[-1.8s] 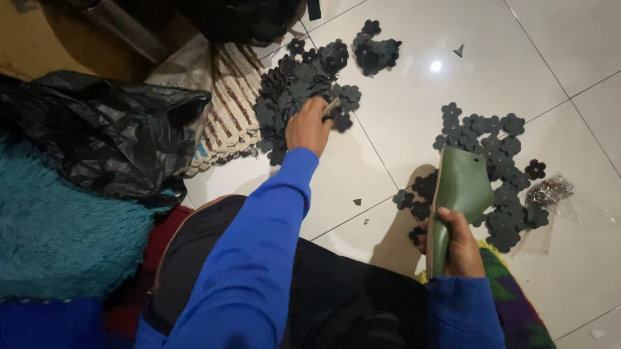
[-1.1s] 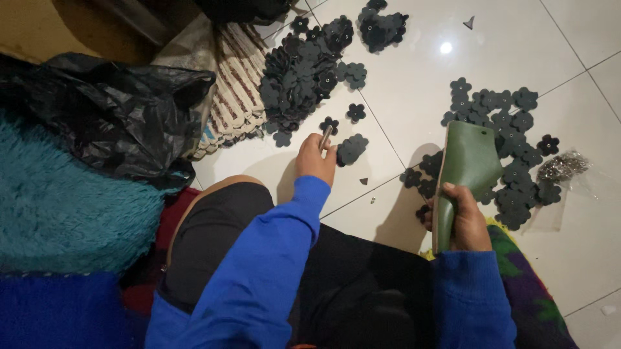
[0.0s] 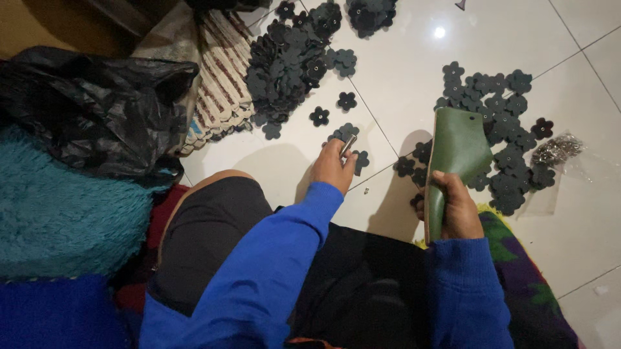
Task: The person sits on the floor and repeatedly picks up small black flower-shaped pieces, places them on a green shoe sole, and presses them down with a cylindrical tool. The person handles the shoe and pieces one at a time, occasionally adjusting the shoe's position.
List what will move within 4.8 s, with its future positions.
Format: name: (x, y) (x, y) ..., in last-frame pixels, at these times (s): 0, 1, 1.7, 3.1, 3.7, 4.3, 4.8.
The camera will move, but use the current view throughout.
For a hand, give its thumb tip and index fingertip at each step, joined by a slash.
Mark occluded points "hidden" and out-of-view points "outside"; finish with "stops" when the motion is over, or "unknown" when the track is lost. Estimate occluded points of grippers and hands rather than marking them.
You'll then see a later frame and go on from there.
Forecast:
cylindrical metal punch: (347, 146) (355, 145) (355, 125) (367, 136) (360, 130) (372, 129) (376, 129)
left hand: (355, 156)/(346, 151) (364, 153)/(351, 150) (360, 137)/(349, 131) (371, 151)/(359, 141) (357, 135)/(351, 134) (363, 136)/(360, 130) (370, 138)/(363, 130)
right hand: (440, 173)/(431, 180) (438, 176)/(426, 186) (435, 176)/(426, 183) (431, 178)/(422, 184) stops

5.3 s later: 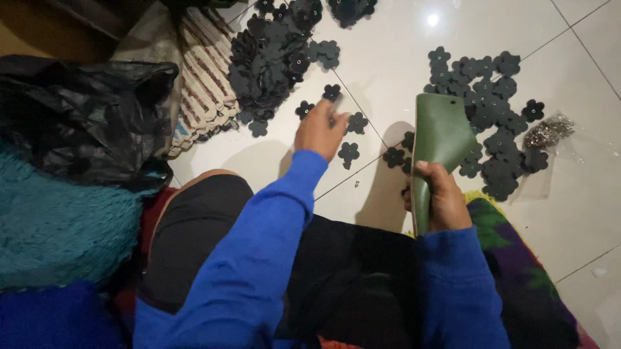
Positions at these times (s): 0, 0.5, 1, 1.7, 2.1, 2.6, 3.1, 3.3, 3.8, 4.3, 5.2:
cylindrical metal punch: (334, 110) (333, 127) (347, 138) (328, 135) (333, 139) (341, 134) (319, 115) (315, 100) (315, 126) (314, 139) (310, 135)
black flower cutout: hidden hidden hidden (335, 148) (340, 155) stops
left hand: (346, 116)/(332, 116) (338, 139)/(328, 133) (337, 146)/(335, 141) (328, 146)/(321, 143) (334, 147)/(326, 144) (336, 144)/(333, 134) (328, 124)/(321, 124) (322, 108)/(315, 113) (324, 135)/(313, 134) (320, 159)/(310, 150) (319, 147)/(308, 144)

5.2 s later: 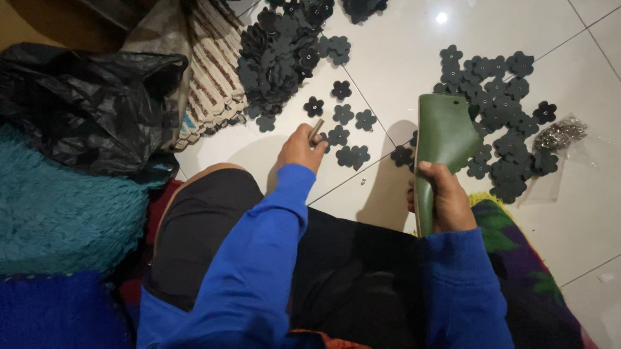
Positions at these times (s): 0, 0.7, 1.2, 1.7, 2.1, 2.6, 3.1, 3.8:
cylindrical metal punch: (315, 131) (374, 123) (382, 147) (357, 127) (338, 93) (336, 97) (341, 97) (366, 112)
left hand: (324, 143)/(313, 141) (372, 131)/(365, 128) (371, 154)/(370, 152) (368, 136)/(357, 136) (357, 103)/(349, 94) (355, 104)/(345, 97) (359, 105)/(350, 99) (375, 117)/(368, 110)
right hand: (426, 165)/(418, 171) (426, 167)/(419, 172) (424, 166)/(420, 171) (427, 166)/(420, 170) (425, 167)/(418, 172) (423, 169)/(419, 173) (423, 169)/(418, 175) (401, 177)/(436, 151)

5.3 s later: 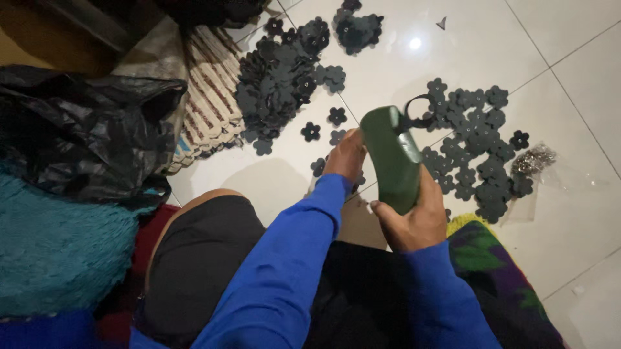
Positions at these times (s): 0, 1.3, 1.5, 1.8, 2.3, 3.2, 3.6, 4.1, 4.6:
green shoe last: (393, 163) (383, 175) (386, 173) (385, 174) (383, 173) (381, 174) (381, 174) (380, 174) (399, 174)
cylindrical metal punch: hidden (315, 128) (322, 122) (319, 124) (314, 124) (310, 124) (312, 124) (328, 125) (347, 135)
left hand: (363, 145)/(368, 134) (334, 130)/(329, 128) (340, 125)/(335, 123) (337, 127)/(332, 125) (334, 126)/(327, 123) (330, 122)/(323, 116) (332, 124)/(325, 118) (343, 130)/(336, 126) (358, 142)/(353, 135)
right hand: (378, 205)/(416, 164) (378, 213)/(405, 171) (382, 214)/(411, 173) (380, 213)/(408, 171) (377, 214)/(406, 171) (375, 215)/(406, 172) (376, 214)/(405, 172) (375, 215)/(405, 172) (387, 212)/(423, 171)

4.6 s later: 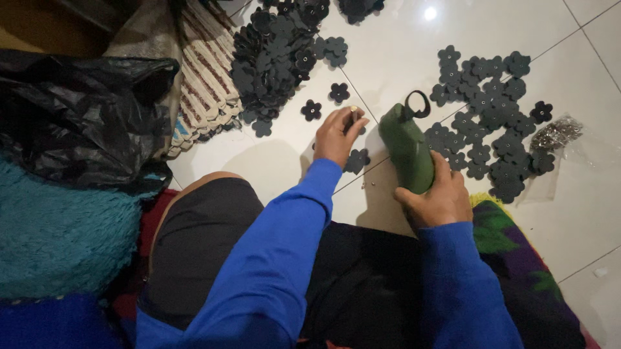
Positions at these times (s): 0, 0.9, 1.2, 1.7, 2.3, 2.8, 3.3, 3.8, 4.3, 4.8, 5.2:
green shoe last: (408, 153) (405, 139) (428, 137) (431, 137) (451, 139) (435, 141) (427, 143) (422, 143) (422, 143) (422, 144) (414, 143)
cylindrical metal punch: (353, 114) (370, 120) (376, 123) (378, 124) (333, 101) (323, 132) (325, 133) (321, 132) (325, 133) (326, 133) (339, 139)
left hand: (365, 121)/(360, 114) (376, 127)/(373, 118) (379, 126)/(375, 118) (381, 129)/(379, 120) (355, 106)/(353, 104) (343, 132)/(338, 128) (347, 133)/(342, 130) (342, 131)/(337, 128) (344, 132)/(340, 129) (345, 133)/(341, 131) (352, 139)/(350, 130)
right hand: (396, 194)/(435, 150) (385, 186)/(419, 142) (393, 185)/(443, 145) (397, 186)/(446, 146) (427, 166)/(436, 158) (417, 165)/(425, 160) (411, 169)/(419, 163) (406, 172)/(419, 162) (406, 172)/(417, 163) (404, 173)/(416, 165) (395, 180)/(415, 155)

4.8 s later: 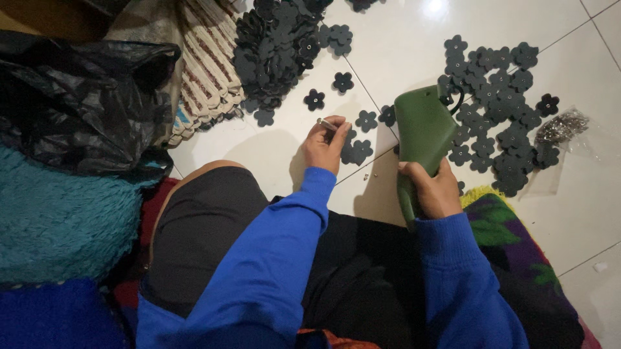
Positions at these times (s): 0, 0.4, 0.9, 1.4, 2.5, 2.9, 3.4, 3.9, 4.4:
green shoe last: (424, 137) (417, 136) (374, 152) (383, 147) (432, 132) (426, 135) (423, 136) stops
cylindrical metal punch: (328, 125) (341, 131) hidden hidden (309, 132) (309, 133) (308, 132) (310, 133) (329, 138)
left hand: (347, 125)/(343, 123) (354, 131)/(352, 122) (350, 134)/(353, 121) (357, 131)/(356, 119) (328, 127)/(323, 123) (327, 128)/(322, 124) (327, 128)/(322, 124) (329, 129)/(324, 124) (342, 132)/(337, 122)
right hand: (406, 166)/(418, 158) (396, 172)/(417, 148) (372, 199)/(403, 139) (369, 197)/(410, 137) (416, 163)/(420, 154) (410, 166)/(417, 157) (407, 166)/(413, 158) (404, 167)/(411, 158) (385, 190)/(423, 145)

